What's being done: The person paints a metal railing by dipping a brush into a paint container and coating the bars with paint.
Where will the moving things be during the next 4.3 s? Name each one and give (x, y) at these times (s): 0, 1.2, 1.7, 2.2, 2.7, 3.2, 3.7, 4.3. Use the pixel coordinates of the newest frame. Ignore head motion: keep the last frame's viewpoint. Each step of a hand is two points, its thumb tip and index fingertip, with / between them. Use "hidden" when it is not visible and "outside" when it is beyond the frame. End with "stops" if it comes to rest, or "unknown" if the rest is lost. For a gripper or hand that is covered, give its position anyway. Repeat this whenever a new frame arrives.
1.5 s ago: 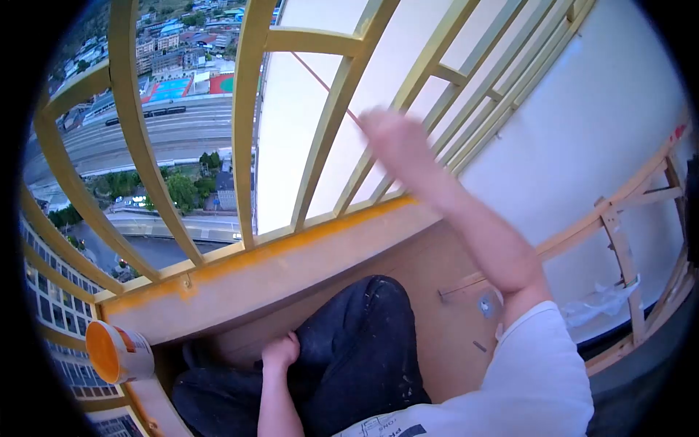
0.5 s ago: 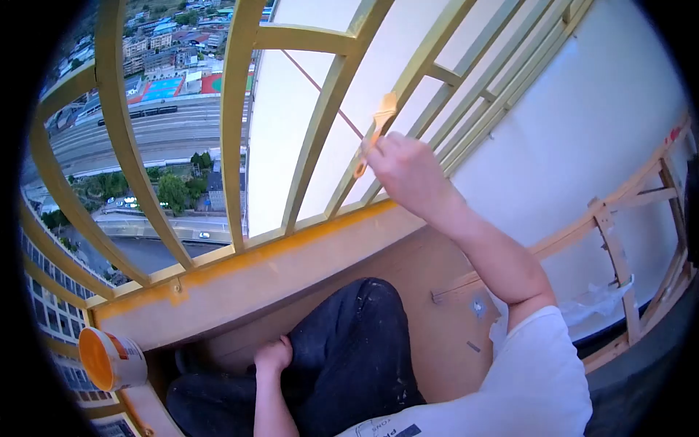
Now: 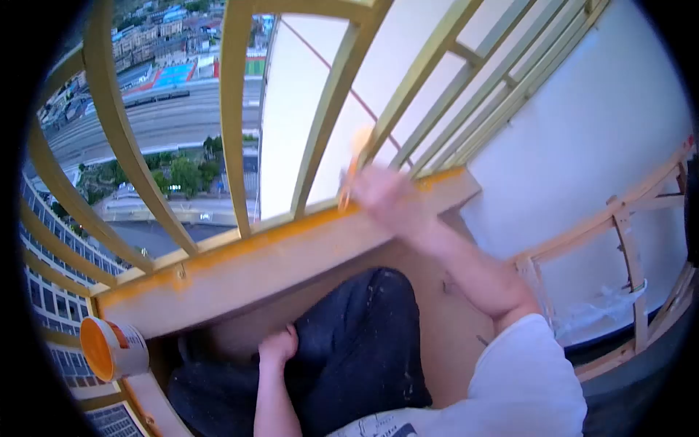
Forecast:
orange-handled paintbrush: (353, 167) (419, 120) (423, 169) (373, 201) (342, 220) (336, 206) (326, 219) (343, 208)
right hand: (353, 211)/(356, 208) (419, 143)/(418, 131) (424, 180)/(418, 175) (379, 219)/(375, 210) (351, 226)/(346, 217) (339, 224)/(333, 217) (336, 224)/(327, 217) (343, 201)/(341, 204)

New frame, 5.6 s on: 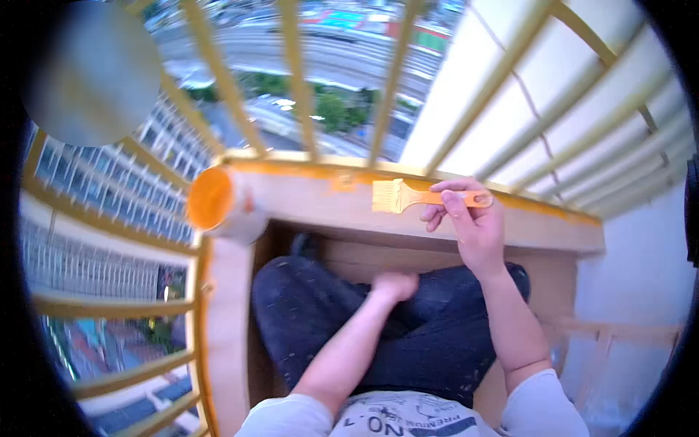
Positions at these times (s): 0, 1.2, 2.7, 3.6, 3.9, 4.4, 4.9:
orange-handled paintbrush: (426, 198) (582, 158) (563, 119) (540, 160) (493, 162) (468, 171) (475, 172)
right hand: (453, 185)/(434, 192) (588, 166)/(587, 158) (554, 150)/(556, 140) (527, 154)/(529, 160) (494, 154)/(498, 160) (465, 166)/(471, 169) (480, 170)/(485, 175)

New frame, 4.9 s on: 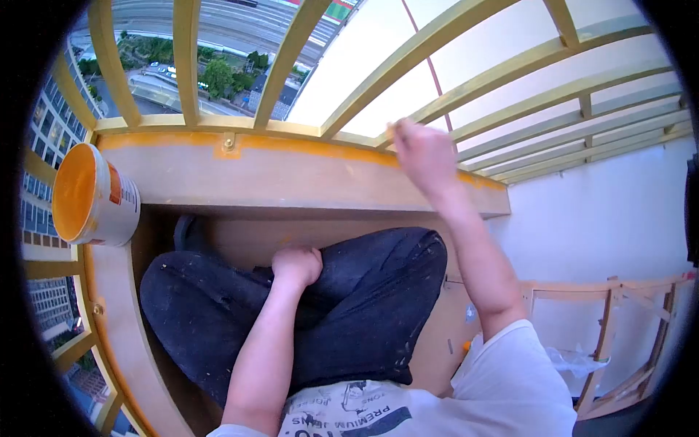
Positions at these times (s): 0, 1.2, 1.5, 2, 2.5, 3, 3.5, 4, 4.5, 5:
orange-handled paintbrush: (394, 131) (465, 146) (510, 136) (452, 148) (453, 156) (574, 108) (641, 53) (634, 49) (629, 82) (615, 91)
left hand: (313, 248)/(304, 261) (309, 250)/(292, 257) (316, 253)/(305, 254) (314, 248)/(298, 251) (312, 248)/(294, 251) (315, 251)/(302, 251) stops
right hand: (401, 130)/(406, 136) (467, 147)/(459, 140) (510, 138)/(506, 130) (454, 140)/(445, 140) (448, 163)/(451, 145) (560, 119)/(581, 105) (642, 52)/(623, 49) (647, 59)/(628, 43) (634, 88)/(620, 70) (624, 100)/(613, 85)

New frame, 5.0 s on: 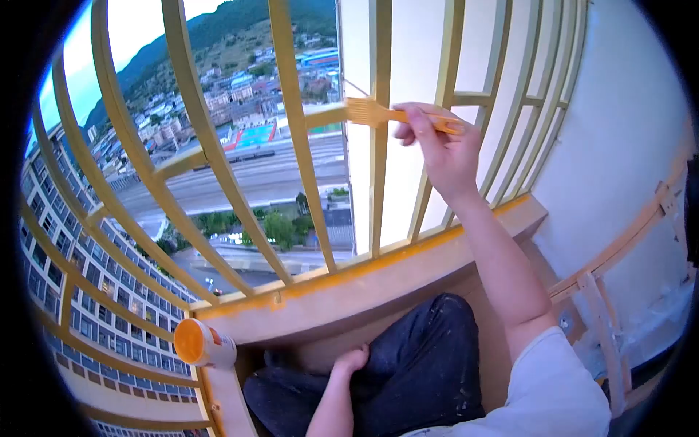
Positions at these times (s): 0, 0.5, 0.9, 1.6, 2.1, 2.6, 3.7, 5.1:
orange-handled paintbrush: (399, 116) (370, 157) (360, 246) (365, 274) (357, 266) (355, 261) (365, 243) (404, 137)
right hand: (410, 111)/(398, 109) (385, 183)/(380, 168) (373, 264)/(372, 257) (373, 293)/(369, 287) (366, 282)/(367, 279) (356, 267)/(363, 268) (362, 252)/(372, 248) (399, 139)/(403, 142)

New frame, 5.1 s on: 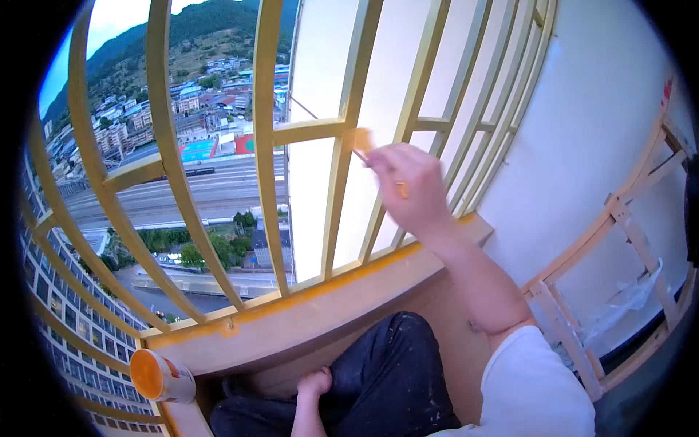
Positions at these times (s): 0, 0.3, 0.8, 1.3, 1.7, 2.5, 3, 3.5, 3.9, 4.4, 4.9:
orange-handled paintbrush: (377, 160) (420, 118) (413, 125) (302, 304) (312, 287) (326, 283) (318, 285) (323, 288) (308, 291) (316, 289) (320, 266)
right hand: (373, 162)/(375, 165) (426, 114)/(417, 112) (412, 133)/(405, 121) (310, 314)/(299, 307) (312, 291)/(313, 290) (326, 279)/(332, 285) (322, 280)/(326, 287) (323, 282)/(326, 287) (309, 291)/(307, 292) (316, 292)/(308, 284) (327, 272)/(323, 263)

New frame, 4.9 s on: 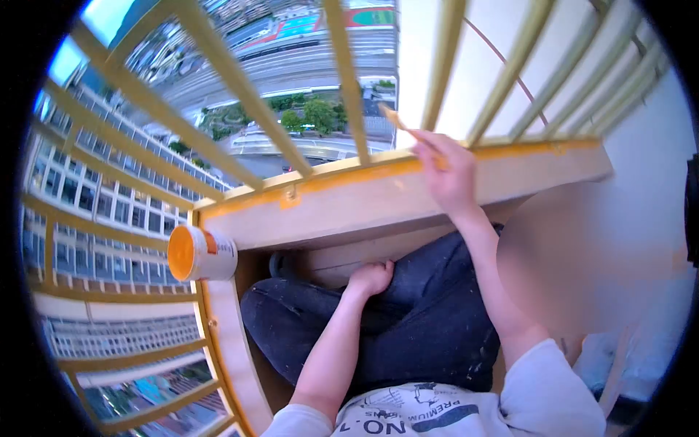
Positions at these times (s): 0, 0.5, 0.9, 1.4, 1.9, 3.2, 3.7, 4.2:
orange-handled paintbrush: (413, 133) (159, 236) (167, 252) (216, 217) (294, 170) (259, 133) (214, 109) (168, 140)
left hand: (390, 261)/(383, 270) (392, 257)/(393, 261) (399, 255)/(401, 259) (397, 254)/(399, 255) (386, 259)/(387, 269) (389, 260)/(389, 266) (388, 261)/(388, 266) (390, 257)/(387, 257)
right hand: (421, 144)/(417, 130) (158, 227)/(158, 226) (168, 246)/(166, 244) (174, 244)/(173, 241) (311, 176)/(297, 165) (273, 136)/(253, 135) (239, 88)/(220, 90) (194, 144)/(175, 149)

